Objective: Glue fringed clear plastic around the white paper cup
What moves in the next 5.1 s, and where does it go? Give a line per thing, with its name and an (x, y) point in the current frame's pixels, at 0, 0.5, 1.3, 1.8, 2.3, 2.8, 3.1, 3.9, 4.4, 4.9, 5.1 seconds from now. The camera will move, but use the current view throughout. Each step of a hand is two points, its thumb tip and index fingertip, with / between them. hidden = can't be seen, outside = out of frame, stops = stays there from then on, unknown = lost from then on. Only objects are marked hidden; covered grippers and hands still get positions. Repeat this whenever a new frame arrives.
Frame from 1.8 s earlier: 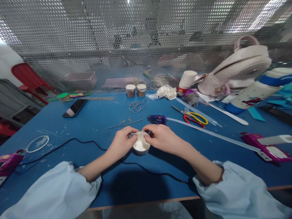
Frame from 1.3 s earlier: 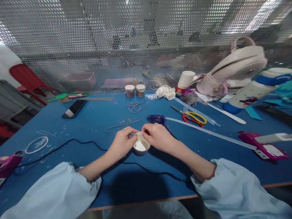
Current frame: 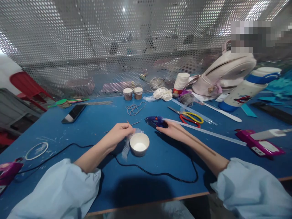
white paper cup: (140, 144) (140, 144) (137, 142) (135, 143) (133, 143) (134, 143) stops
fringed clear plastic strip: (128, 141) (128, 138) (139, 128) (134, 129) (125, 138) (123, 142) stops
blue hot glue gun: (156, 122) (156, 122) (158, 124) (166, 139) (149, 154) (144, 149) (146, 149) (145, 150) (145, 151) (145, 151) (145, 153)
left hand: (135, 130)/(133, 135) (138, 126)/(136, 128) (133, 132)/(140, 132) (133, 131)/(136, 131) stops
right hand: (157, 127)/(158, 124) (158, 127)/(157, 127) (158, 128)/(158, 127) (163, 145)/(161, 141) (157, 150)/(152, 152) (150, 155)/(145, 153) (150, 155)/(146, 152) (151, 155)/(147, 154) (149, 154)/(147, 154) (152, 154)/(148, 155) (153, 156)/(147, 156)

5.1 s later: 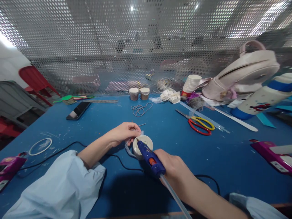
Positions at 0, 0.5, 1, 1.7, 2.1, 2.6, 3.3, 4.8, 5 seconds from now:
fringed clear plastic strip: (127, 145) (127, 145) (126, 145) (129, 136) (130, 137) (131, 138) (131, 139) (129, 141) (129, 141)
blue hot glue gun: (151, 159) (151, 158) (167, 159) (154, 128) (152, 130) (151, 131) (151, 131) (145, 129) (143, 129)
left hand: (143, 134)/(141, 134) (143, 134)/(141, 134) (142, 136)/(141, 135) (138, 134)/(136, 132) (137, 134)/(134, 135) (136, 136)/(139, 136) (135, 137)/(136, 139) (133, 140)/(134, 136) (133, 140)/(134, 136)
right hand: (160, 163)/(153, 163) (160, 162)/(154, 163) (168, 164)/(164, 164) (148, 133)/(151, 133) (145, 138)/(149, 136) (147, 138)/(150, 137) (147, 138)/(150, 137) (140, 138)/(144, 134) (141, 140)/(144, 134)

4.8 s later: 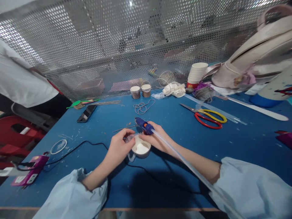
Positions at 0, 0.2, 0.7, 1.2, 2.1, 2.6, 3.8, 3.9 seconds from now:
fringed clear plastic strip: (130, 139) (130, 139) (130, 139) (130, 139) (128, 144) (127, 143) (132, 131) (131, 131)
blue hot glue gun: (145, 127) (143, 127) (142, 127) (144, 127) (149, 127) (149, 127) (152, 127) (155, 125)
left hand: (134, 137)/(135, 134) (134, 138)/(135, 134) (134, 138)/(135, 134) (134, 138)/(135, 134) (130, 136)/(131, 132) (122, 142)/(133, 135) (139, 131)/(137, 132) (139, 131)/(137, 132)
right hand: (141, 136)/(144, 132) (141, 138)/(144, 131) (139, 137)/(143, 131) (142, 136)/(144, 132) (147, 137)/(150, 134) (147, 136)/(149, 133) (146, 132)/(152, 132) (149, 131)/(154, 131)

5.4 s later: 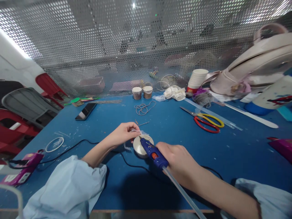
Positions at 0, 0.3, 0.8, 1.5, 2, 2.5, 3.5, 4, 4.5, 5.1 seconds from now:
fringed clear plastic strip: (134, 132) (134, 132) (134, 132) (134, 133) (134, 133) (131, 134) (132, 138) stops
blue hot glue gun: (154, 154) (153, 155) (153, 156) (150, 158) (164, 156) (158, 127) (155, 132) (155, 133) (156, 132) (151, 130)
left hand: (142, 133)/(139, 134) (142, 133)/(139, 134) (142, 133)/(139, 134) (142, 135)/(139, 134) (142, 135)/(140, 134) (138, 136)/(140, 132) (139, 138)/(139, 137) (139, 138)/(139, 137) (140, 137)/(138, 136) (137, 142)/(139, 132)
right hand: (161, 156)/(160, 157) (159, 156)/(159, 158) (162, 158)/(159, 158) (159, 159)/(156, 159) (162, 159)/(162, 159) (150, 133)/(156, 137) (150, 140)/(153, 139) (151, 141)/(154, 139) (151, 139)/(155, 139) (146, 141)/(150, 134)

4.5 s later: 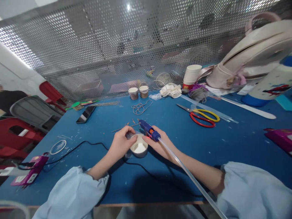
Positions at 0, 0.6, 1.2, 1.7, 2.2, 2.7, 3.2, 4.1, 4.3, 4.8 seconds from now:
fringed clear plastic strip: (130, 136) (129, 137) (130, 144) (126, 147) (126, 145) (128, 139) (129, 130) (131, 131) stops
blue hot glue gun: (150, 130) (144, 128) (143, 127) (157, 119) (152, 121) (153, 127) (156, 116) (154, 122) (152, 124) (151, 127)
left hand: (135, 136)/(134, 135) (132, 141)/(134, 131) (136, 140)/(136, 132) (131, 139)/(132, 139) (129, 155)/(130, 144) (135, 146)/(135, 141) (131, 132)/(133, 124) (137, 131)/(136, 131) (140, 134)/(138, 133) (139, 133)/(138, 134)
right hand: (145, 137)/(149, 137) (141, 139)/(145, 132) (140, 138)/(144, 132) (149, 121)/(150, 123) (145, 128)/(149, 132) (144, 136)/(149, 138) (149, 125)/(151, 127) (147, 130)/(150, 128) (145, 131)/(150, 130) (145, 134)/(150, 132)

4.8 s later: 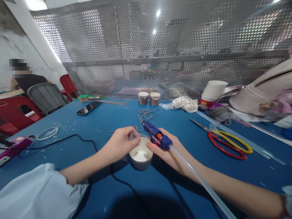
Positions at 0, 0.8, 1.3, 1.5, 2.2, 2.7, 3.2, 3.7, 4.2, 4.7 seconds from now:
fringed clear plastic strip: (132, 136) (131, 139) (129, 137) (126, 145) stops
blue hot glue gun: (157, 136) (157, 137) (157, 137) (158, 136) (173, 152) (158, 163) (158, 165) (157, 166) (158, 167) (157, 171)
left hand: (141, 139)/(138, 141) (142, 146)/(139, 140) (135, 142)/(129, 147) (136, 134)/(136, 141) stops
right hand: (148, 143)/(155, 142) (149, 145)/(154, 143) (150, 145)/(154, 143) (150, 142)/(156, 143) (164, 157)/(163, 160) (158, 166)/(158, 168) (158, 167)/(159, 168) (160, 168)/(158, 169) (161, 169)/(160, 170) (158, 171)/(159, 172)

